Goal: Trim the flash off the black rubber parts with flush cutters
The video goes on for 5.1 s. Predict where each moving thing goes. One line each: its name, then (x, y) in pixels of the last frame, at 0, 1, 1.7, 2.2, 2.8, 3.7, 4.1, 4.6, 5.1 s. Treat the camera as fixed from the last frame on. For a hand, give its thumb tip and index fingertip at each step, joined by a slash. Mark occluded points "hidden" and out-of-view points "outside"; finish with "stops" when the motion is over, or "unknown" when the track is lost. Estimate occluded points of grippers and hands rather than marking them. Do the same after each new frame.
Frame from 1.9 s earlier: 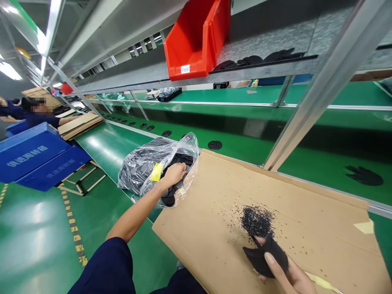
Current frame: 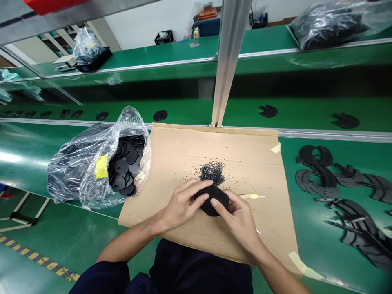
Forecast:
yellow-handled flush cutters: (249, 197) (249, 197) (249, 197) (249, 197) (222, 202) (223, 190) (232, 191) (234, 203) (225, 200)
stack of black rubber parts: (213, 200) (207, 204) (206, 212) (194, 195) (196, 197) (194, 189) (199, 184) (206, 196) (205, 198)
left hand: (208, 196)/(215, 180) (212, 208)/(219, 192) (213, 216)/(221, 205) (199, 194)/(204, 187) (208, 204)/(209, 193) (207, 195)/(210, 185) (205, 187)/(205, 181) (202, 195)/(212, 189) (202, 199)/(211, 190)
right hand: (211, 197)/(213, 200) (217, 207)/(210, 202) (219, 214)/(210, 208) (226, 213)/(226, 191) (222, 205)/(216, 192) (222, 191)/(220, 184) (223, 192)/(224, 182) (230, 200)/(221, 192) (229, 196)/(218, 189)

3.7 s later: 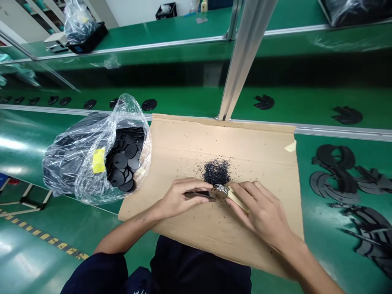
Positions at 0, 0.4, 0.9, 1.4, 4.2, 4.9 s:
yellow-handled flush cutters: (233, 197) (242, 198) (247, 215) (234, 208) (255, 194) (255, 194)
stack of black rubber parts: (198, 194) (205, 188) (212, 202) (212, 207) (162, 106) (162, 106)
stack of black rubber parts: hidden hidden hidden hidden (278, 157) (217, 212)
black rubber disc: hidden hidden hidden hidden (150, 151) (208, 208)
left hand: (212, 199)/(216, 187) (210, 189)/(210, 182) (207, 198)/(219, 192) (207, 202)/(217, 195) (141, 152)/(147, 153) (206, 191)/(209, 201)
right hand: (230, 195)/(227, 186) (231, 196)/(232, 184) (239, 207)/(230, 199) (237, 201)/(226, 192) (259, 154)/(251, 147) (217, 191)/(209, 199)

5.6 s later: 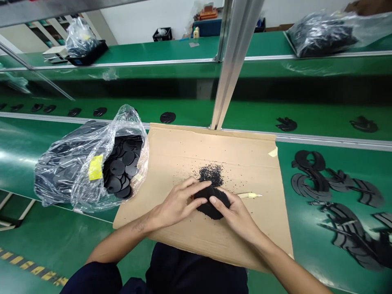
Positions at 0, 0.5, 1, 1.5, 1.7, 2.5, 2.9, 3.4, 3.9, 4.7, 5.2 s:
yellow-handled flush cutters: (247, 195) (247, 195) (247, 195) (247, 195) (247, 195) (247, 195) (247, 195) (247, 195) (247, 195) (242, 205) (225, 210)
stack of black rubber parts: (212, 203) (213, 199) (208, 199) (208, 207) (208, 206) (207, 207) (203, 207) (206, 215) (206, 210) (197, 200) (197, 203)
left hand: (206, 198)/(214, 182) (207, 196)/(212, 178) (207, 203)/(214, 190) (211, 211)/(219, 194) (210, 209)/(217, 196) (209, 210)/(217, 197) (211, 212)/(217, 195) (203, 213)/(213, 210) (201, 215)/(219, 209) (201, 198)/(200, 189) (207, 209)/(208, 199)
right hand: (209, 194)/(208, 199) (210, 194)/(208, 195) (215, 201)/(208, 197) (216, 207)/(207, 204) (215, 206)/(206, 203) (213, 209)/(207, 200) (219, 209)/(213, 207) (219, 214)/(210, 211) (220, 211)/(213, 207) (238, 207)/(233, 193) (223, 212)/(219, 197)

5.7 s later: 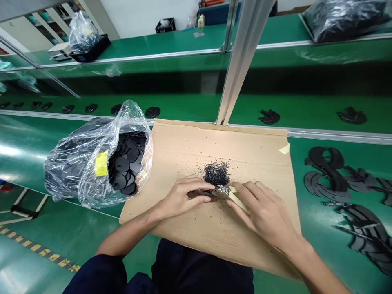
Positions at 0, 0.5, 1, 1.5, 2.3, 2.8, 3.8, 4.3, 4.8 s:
yellow-handled flush cutters: (235, 198) (237, 203) (237, 207) (231, 206) (249, 197) (261, 211) (254, 201) stops
stack of black rubber parts: (201, 194) (212, 195) (208, 205) (210, 206) (208, 178) (187, 111) (165, 109) stops
stack of black rubber parts: hidden hidden hidden hidden hidden hidden (298, 122) (217, 193) (216, 196)
left hand: (213, 196)/(217, 188) (209, 195)/(206, 190) (206, 201)/(218, 193) (208, 204)/(217, 196) (206, 175)/(214, 171) (191, 110)/(192, 109) (131, 148)/(136, 150) (205, 205)/(213, 198) (210, 192)/(212, 181)
right hand: (230, 195)/(231, 186) (225, 200)/(225, 191) (238, 202)/(229, 193) (238, 198)/(225, 193) (242, 197)/(240, 184) (255, 202)/(253, 183) (304, 111)/(284, 121) (218, 190)/(211, 182) (214, 199)/(212, 189)

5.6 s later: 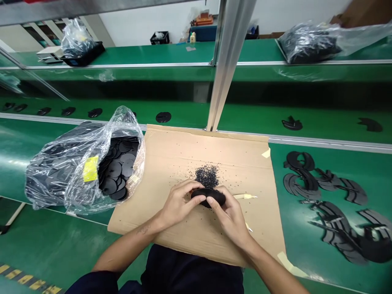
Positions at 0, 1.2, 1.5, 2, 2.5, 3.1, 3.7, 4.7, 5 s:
yellow-handled flush cutters: (244, 197) (244, 197) (244, 197) (225, 203) (219, 205) (223, 195) (226, 194) (219, 200) (216, 201)
stack of black rubber parts: (208, 197) (202, 208) (195, 198) (196, 197) (196, 198) (193, 193) (191, 186) (200, 197) (202, 201)
left hand: (204, 194)/(205, 187) (212, 217)/(215, 203) (203, 204)/(209, 190) (202, 204)/(208, 194) (201, 204)/(208, 195) (199, 200)/(205, 191) (196, 190)/(200, 183) (196, 199)/(206, 192) (195, 200)/(206, 194)
right hand: (209, 194)/(207, 193) (211, 210)/(202, 207) (218, 210)/(220, 188) (226, 206)/(217, 191) (220, 205)/(215, 194) (219, 197)/(216, 186) (219, 193)/(218, 185) (220, 196)/(211, 191) (225, 192)/(214, 196)

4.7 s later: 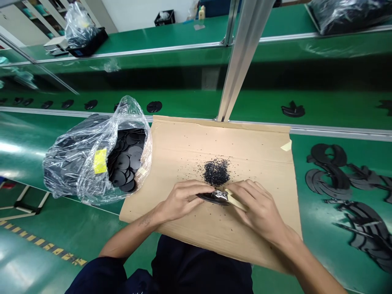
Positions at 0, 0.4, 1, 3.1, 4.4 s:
yellow-handled flush cutters: (233, 199) (229, 200) (231, 189) (259, 197) (259, 197)
stack of black rubber parts: (212, 198) (214, 201) (211, 190) (174, 108) (174, 108)
stack of black rubber parts: hidden hidden hidden (258, 158) (217, 191)
left hand: (207, 196)/(217, 189) (205, 196)/(218, 192) (206, 192)/(215, 185) (156, 159)/(163, 161) (213, 187)/(221, 168)
right hand: (233, 194)/(223, 189) (239, 190)/(226, 193) (235, 186)/(228, 182) (252, 151)/(249, 157) (215, 190)/(215, 190)

